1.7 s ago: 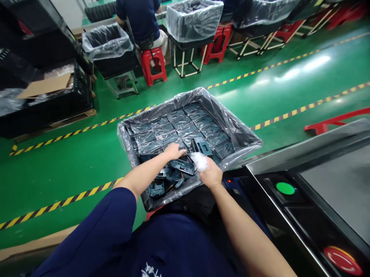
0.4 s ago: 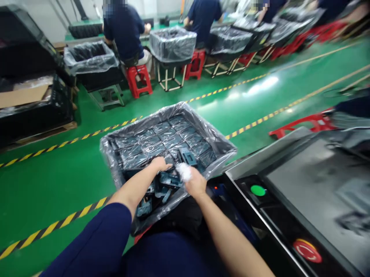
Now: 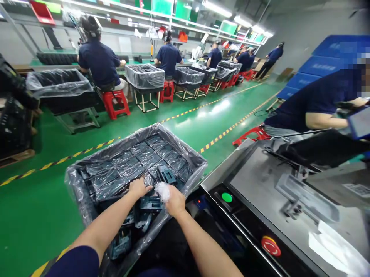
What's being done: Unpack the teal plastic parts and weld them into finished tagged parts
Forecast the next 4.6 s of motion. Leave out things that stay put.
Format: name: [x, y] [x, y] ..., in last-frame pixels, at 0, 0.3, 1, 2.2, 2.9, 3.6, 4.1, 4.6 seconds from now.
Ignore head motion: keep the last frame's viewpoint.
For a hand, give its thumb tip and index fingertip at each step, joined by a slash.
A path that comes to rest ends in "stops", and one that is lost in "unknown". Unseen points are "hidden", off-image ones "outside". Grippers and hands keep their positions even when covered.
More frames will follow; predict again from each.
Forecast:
clear plastic wrapper bags: hidden hidden hidden hidden [146, 188] [140, 186] [131, 179] [126, 182]
teal plastic part: hidden hidden hidden hidden hidden [139, 190] [132, 179] [127, 181]

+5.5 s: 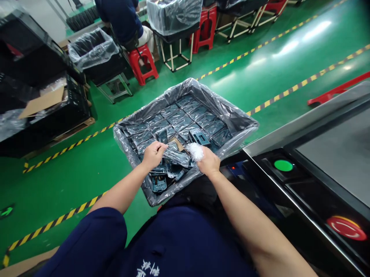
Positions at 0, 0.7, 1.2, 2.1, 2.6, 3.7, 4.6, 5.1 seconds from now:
clear plastic wrapper bags: [175, 155] [186, 157] [180, 151] [173, 148] [178, 147] [161, 150] [156, 145] [156, 152]
left hand: [166, 146]/[166, 149] [189, 164]/[189, 161] [181, 153]/[182, 154] [174, 146]/[173, 146] [178, 145]/[176, 144] [154, 135]/[155, 139] [156, 135]/[157, 137] [153, 138]/[151, 143]

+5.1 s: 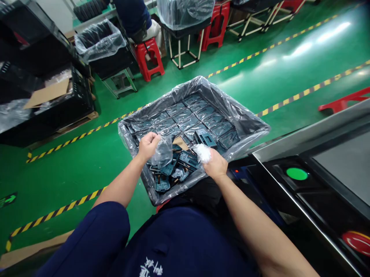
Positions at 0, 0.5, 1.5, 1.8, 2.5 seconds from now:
clear plastic wrapper bags: [162, 152] [168, 167] [158, 156] [159, 156] [155, 156]
left hand: [159, 137]/[157, 142] [166, 153]/[171, 143] [163, 144]/[162, 140] [162, 146]/[163, 140] [162, 149]/[160, 140]

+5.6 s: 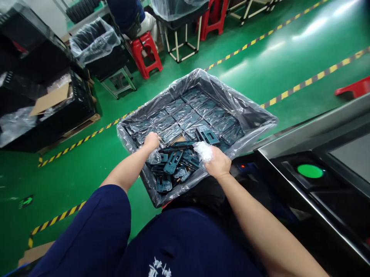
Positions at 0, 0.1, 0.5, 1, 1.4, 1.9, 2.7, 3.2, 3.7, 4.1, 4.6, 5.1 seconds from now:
clear plastic wrapper bags: hidden [152, 157] [147, 159] [145, 153] [140, 150] [143, 146] [144, 150] [145, 149] [140, 148] [143, 148] [145, 138] [147, 157]

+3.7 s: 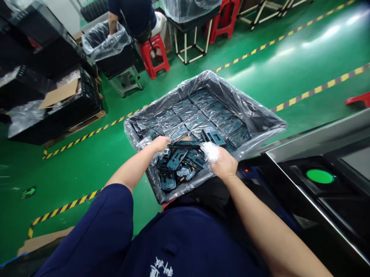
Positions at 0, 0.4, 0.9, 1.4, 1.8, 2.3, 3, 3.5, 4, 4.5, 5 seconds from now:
clear plastic wrapper bags: [146, 145] [148, 146] [151, 136] [153, 155] [155, 150] [159, 143] [166, 133] [167, 133] [168, 132] [169, 126] [175, 125]
left hand: [167, 144]/[169, 144] [170, 145]/[167, 145] [169, 145]/[166, 143] [163, 140]/[162, 142] [152, 132]/[153, 134] [148, 125]/[152, 131] [187, 137]/[188, 133] [186, 136]/[187, 133] [187, 135]/[187, 136] [187, 133]/[188, 134] [172, 121]/[174, 123]

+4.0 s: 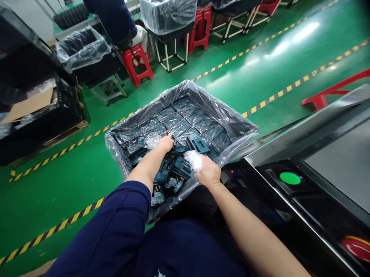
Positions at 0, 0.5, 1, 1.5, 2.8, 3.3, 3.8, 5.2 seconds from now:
crumpled wad of clear plastic bags: [194, 161] [194, 160] [194, 159] [193, 160] [194, 160] [193, 160] [193, 161] [206, 169]
clear plastic wrapper bags: [153, 142] [153, 136] [158, 136] [142, 138] [154, 141] [154, 141] [155, 141] [163, 165]
left hand: [172, 143]/[173, 144] [172, 142]/[173, 142] [154, 132]/[156, 133] [133, 132]/[135, 135] [173, 144]/[173, 143] [172, 141]/[172, 141] [174, 143]/[173, 143] [157, 142]/[157, 145]

